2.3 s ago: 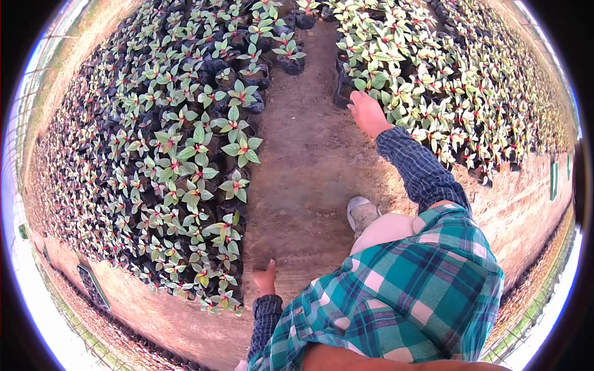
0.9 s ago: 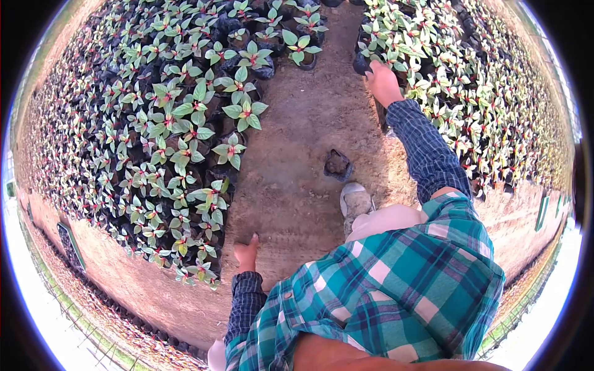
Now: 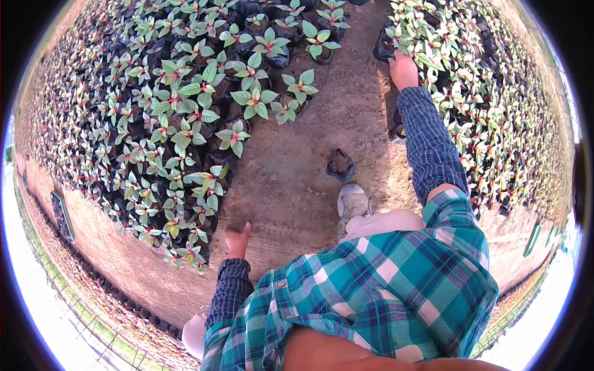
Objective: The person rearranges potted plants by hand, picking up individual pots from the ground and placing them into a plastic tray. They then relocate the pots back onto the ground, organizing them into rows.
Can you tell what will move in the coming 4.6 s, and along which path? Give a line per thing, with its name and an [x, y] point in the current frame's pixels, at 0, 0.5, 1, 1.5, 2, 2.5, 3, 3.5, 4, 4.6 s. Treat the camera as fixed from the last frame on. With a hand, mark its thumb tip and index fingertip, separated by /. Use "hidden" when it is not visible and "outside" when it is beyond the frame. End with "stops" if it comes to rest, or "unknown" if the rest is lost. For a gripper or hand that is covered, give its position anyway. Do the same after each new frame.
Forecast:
pair of seedlings in black pots: [393, 45] [276, 148] [261, 156] stops
small seedlings in black pots: hidden hidden [401, 36] [389, 32] [368, 15] stops
pair of seedlings in black pots: hidden hidden hidden hidden hidden [398, 26] [357, 48] stops
pair of seedlings in black pots: hidden hidden hidden hidden hidden hidden hidden [403, 19] [375, 72] [325, 95]
right hand: [389, 58]/[395, 55] [297, 160]/[296, 154] [359, 65]/[360, 56] [390, 45]/[393, 39] [375, 28]/[370, 19] [403, 37]/[405, 34] [372, 64]/[365, 56] [400, 32]/[405, 28] [381, 91]/[385, 87] [350, 158]/[354, 153]

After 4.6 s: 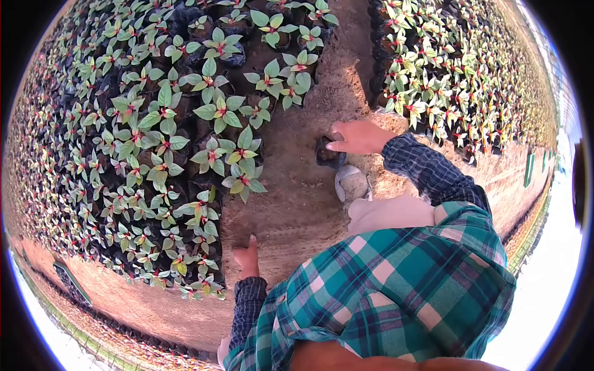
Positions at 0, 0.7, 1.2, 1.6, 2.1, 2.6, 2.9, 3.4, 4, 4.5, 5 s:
black pot of soil without a plant: [329, 152] [461, 208] [427, 282] [417, 291] [476, 277] [476, 277] [476, 277] hidden hidden hidden hidden
green plastic tray: hidden [393, 249] [393, 249] [393, 249] [393, 249] [428, 243] [450, 233] [472, 239] hidden hidden hidden
left hand: [253, 237]/[243, 244] [250, 233]/[249, 241] [248, 231]/[244, 238] [249, 230]/[243, 236] [245, 229]/[242, 236] [243, 229]/[240, 234] [245, 230]/[241, 235] [251, 234]/[250, 242] [253, 238]/[239, 243] [271, 249]/[256, 260] [262, 305]/[254, 312]
right hand: [338, 143]/[340, 136] [454, 207]/[449, 201] [408, 280]/[407, 275] [379, 274]/[377, 270] [364, 273]/[352, 271] [415, 254]/[407, 244] [441, 210]/[435, 207] [352, 144]/[349, 133] [332, 65]/[338, 43] stops

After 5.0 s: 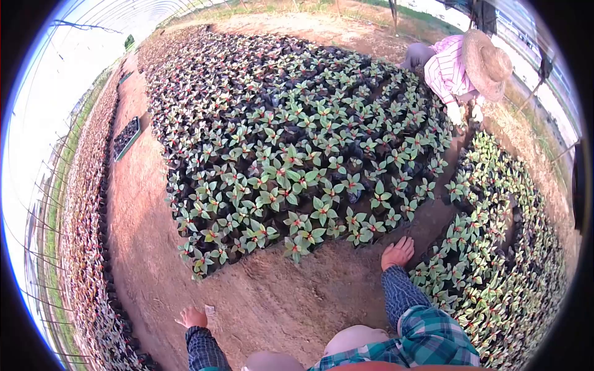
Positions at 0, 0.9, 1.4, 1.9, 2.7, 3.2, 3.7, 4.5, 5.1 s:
pair of seedlings in black pots: hidden [398, 291] [404, 284] [231, 284] [220, 280] stops
pair of seedlings in black pots: hidden hidden hidden hidden [409, 278] [391, 279] [253, 261] stops
pair of seedlings in black pots: hidden hidden hidden hidden hidden hidden hidden [427, 264] [254, 295]
left hand: [204, 311]/[193, 308] [208, 335]/[202, 344] stops
right hand: [392, 241]/[405, 232] [359, 309]/[362, 307] [398, 294]/[405, 290] [238, 296]/[237, 290] [391, 293]/[402, 286] [385, 279]/[387, 282] [265, 275]/[264, 271] [418, 274]/[425, 272] [247, 311]/[248, 309]

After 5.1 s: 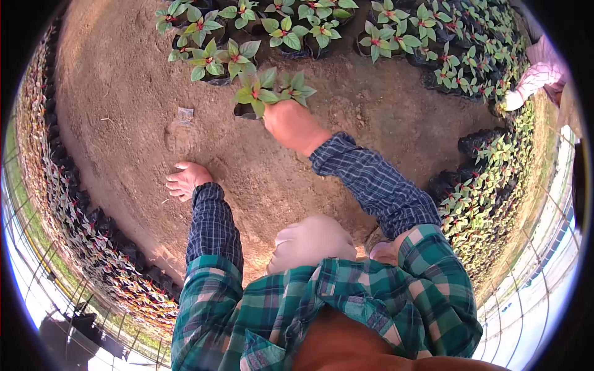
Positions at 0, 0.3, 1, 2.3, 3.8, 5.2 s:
pair of seedlings in black pots: [269, 94] [247, 90] stops
pair of seedlings in black pots: hidden hidden [489, 145] [315, 91] stops
right hand: [265, 117]/[267, 113] [275, 113]/[275, 104] [466, 139]/[471, 141] [450, 140]/[452, 140] [405, 113]/[404, 105] [448, 124]/[453, 121]

